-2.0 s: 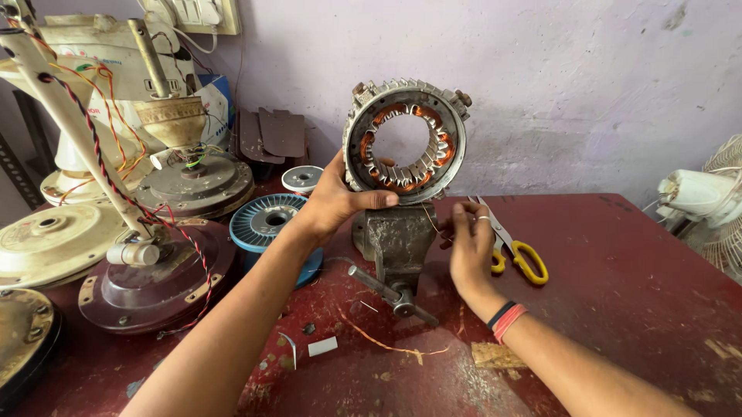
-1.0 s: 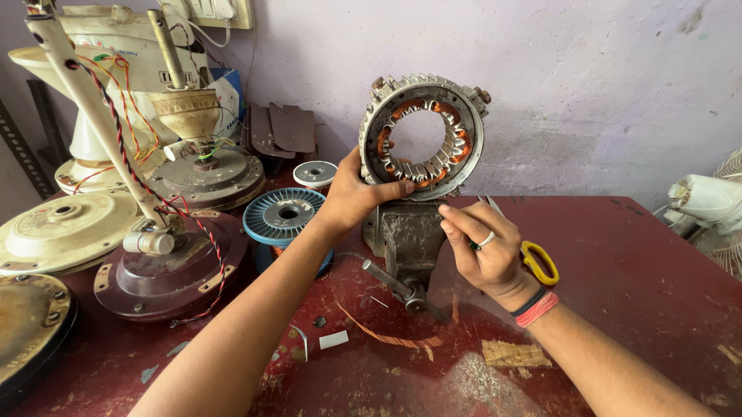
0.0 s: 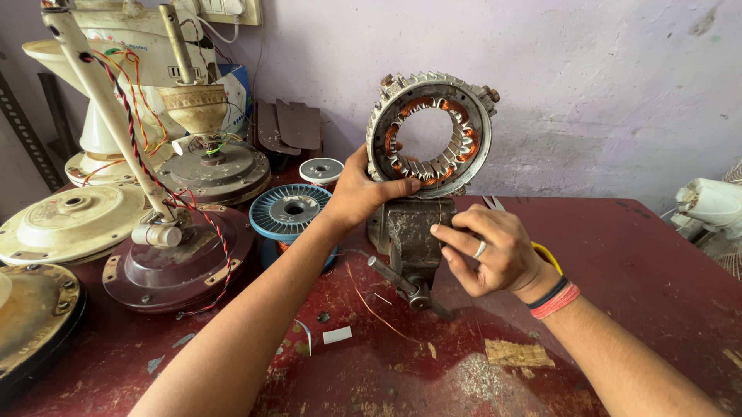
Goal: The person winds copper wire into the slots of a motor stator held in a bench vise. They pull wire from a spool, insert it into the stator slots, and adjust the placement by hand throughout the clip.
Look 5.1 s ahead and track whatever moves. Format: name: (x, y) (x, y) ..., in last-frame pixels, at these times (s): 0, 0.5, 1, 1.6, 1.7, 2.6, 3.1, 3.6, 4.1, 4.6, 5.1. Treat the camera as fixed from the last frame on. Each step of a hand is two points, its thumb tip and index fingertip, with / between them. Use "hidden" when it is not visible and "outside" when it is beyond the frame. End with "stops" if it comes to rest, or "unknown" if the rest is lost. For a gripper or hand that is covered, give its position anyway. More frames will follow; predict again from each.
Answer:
thin copper wire strand: (383, 321) (380, 324) (322, 352) hidden hidden (385, 313) (293, 388) (368, 355) (380, 363) (319, 378) (281, 391)
right hand: (449, 245)/(436, 233) (431, 248)/(439, 252) (349, 374)/(370, 358) (540, 189)/(508, 173) (494, 190)/(471, 175) (437, 205)/(429, 200) outside/(412, 406) (458, 210)/(429, 191) (440, 198)/(428, 188) (391, 367)/(437, 361) (464, 209)/(431, 190)

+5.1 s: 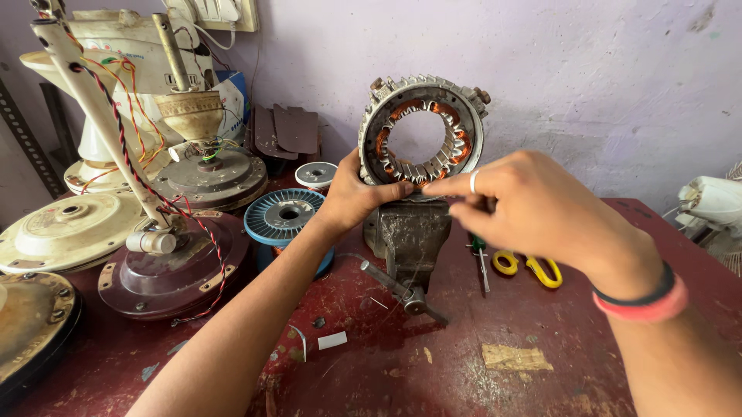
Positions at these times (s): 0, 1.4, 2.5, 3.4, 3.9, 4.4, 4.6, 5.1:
thin copper wire strand: (271, 400) (261, 381) (391, 313) (257, 385) (325, 368) (379, 319) (374, 328) (360, 344)
left hand: (409, 188)/(397, 154) (408, 186)/(395, 155) (409, 188)/(396, 157) (410, 188)/(395, 152) (405, 172)/(391, 150) (412, 186)/(393, 150) stops
right hand: (457, 209)/(423, 190) outside (440, 205)/(428, 193) (398, 290)/(417, 270) (448, 157)/(478, 116) (424, 184)/(427, 147) (422, 187)/(425, 153) (424, 186)/(436, 139)

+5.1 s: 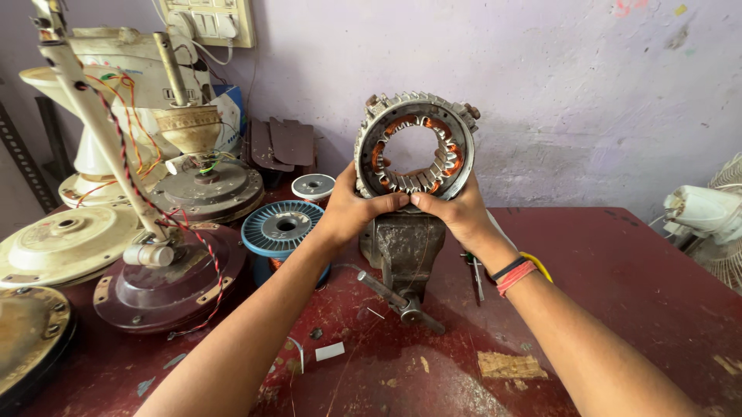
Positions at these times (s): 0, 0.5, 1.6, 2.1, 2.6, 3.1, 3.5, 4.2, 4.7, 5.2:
thin copper wire strand: (354, 353) hidden (364, 373) (457, 275) (453, 280) (451, 280) (448, 280) (445, 269) (425, 298) (421, 288)
left hand: (402, 200)/(387, 166) (345, 144)/(331, 108) (389, 238)/(417, 211) (407, 196)/(403, 197) (408, 194)/(399, 207) (375, 181)/(345, 180) (377, 175)/(376, 151) (397, 199)/(380, 154) (396, 192)/(383, 155) (394, 192)/(388, 161)
right hand: (415, 198)/(426, 153) (448, 188)/(478, 195) (418, 232)/(410, 224) (431, 192)/(412, 175) (444, 199)/(439, 192) (424, 195)/(419, 177) (406, 202)/(408, 180) (411, 204)/(416, 183) (533, 82)/(515, 108) (499, 101)/(410, 125)

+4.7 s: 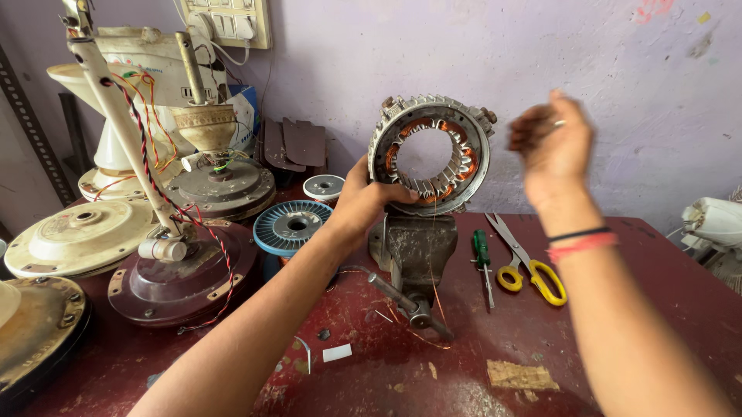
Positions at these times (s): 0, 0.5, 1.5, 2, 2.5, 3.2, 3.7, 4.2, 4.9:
thin copper wire strand: (438, 303) (434, 293) (433, 302) (448, 290) (453, 283) (452, 282) (449, 281) (451, 278) (457, 268)
left hand: (411, 195)/(400, 157) (409, 195)/(404, 164) (409, 193)/(408, 167) (415, 202)/(390, 141) (415, 203)/(393, 142) (418, 202)/(404, 163) (416, 207)/(401, 155) stops
right hand: (557, 87)/(536, 113) (520, 105)/(428, 128) (515, 113)/(434, 121) (504, 107)/(422, 148) (428, 146)/(413, 164) (430, 154)/(423, 166) (428, 169)/(423, 175) (535, 110)/(465, 115) (433, 199)/(445, 154)

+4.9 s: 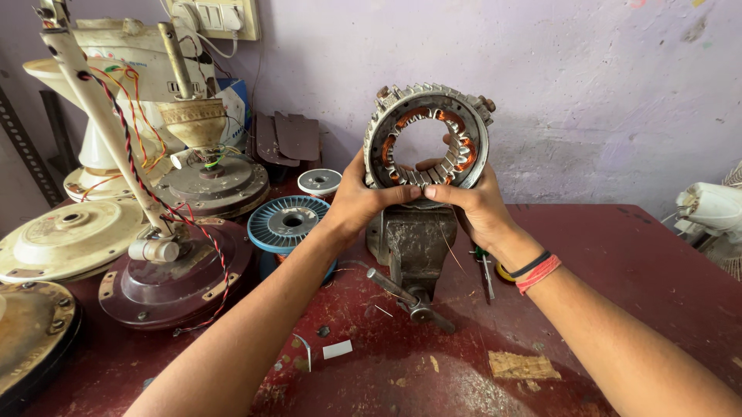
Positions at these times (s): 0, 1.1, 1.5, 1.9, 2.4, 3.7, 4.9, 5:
thin copper wire strand: (457, 261) (446, 263) (443, 291) (432, 310) (410, 303) (416, 296) stops
left hand: (417, 196)/(397, 150) (415, 198)/(400, 154) (415, 197)/(402, 158) (415, 198)/(401, 158) (413, 200)/(397, 157) (415, 195)/(399, 151) (403, 182)/(382, 126) (403, 182)/(379, 123)
right hand: (431, 191)/(442, 145) (440, 284)/(440, 268) (433, 323)/(440, 306) (423, 343)/(432, 330) (508, 236)/(520, 205) (430, 195)/(437, 154) (444, 185)/(443, 146) (445, 183)/(442, 148)

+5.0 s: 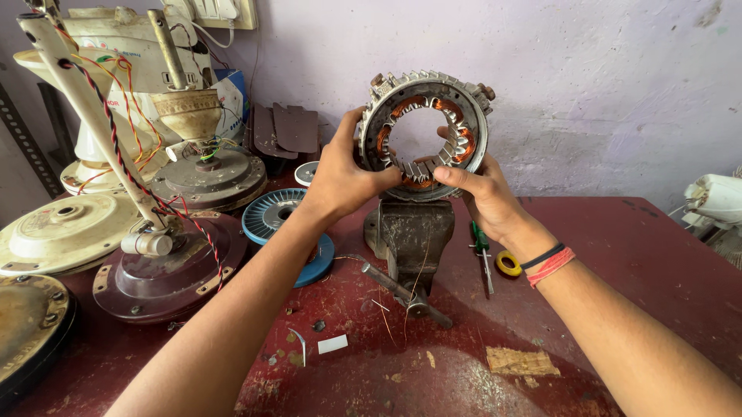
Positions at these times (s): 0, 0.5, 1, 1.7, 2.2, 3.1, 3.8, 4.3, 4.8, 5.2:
thin copper wire strand: (414, 290) (413, 290) (411, 290) (413, 291) (411, 287) (413, 287) (413, 234) (399, 273) (362, 340) (401, 306)
left hand: (398, 172)/(374, 110) (395, 169)/(371, 111) (391, 171)/(375, 116) (406, 186)/(380, 120) (406, 185)/(383, 128) (415, 191)/(389, 134) (412, 191)/(393, 145) stops
right hand: (441, 174)/(440, 137) (442, 173)/(438, 138) (444, 171)/(439, 138) (428, 184)/(435, 134) (427, 185)/(438, 141) (556, 88)/(560, 89) (427, 234)/(419, 224) (422, 288)/(421, 288) (425, 359)/(384, 334) (456, 271)/(431, 246)

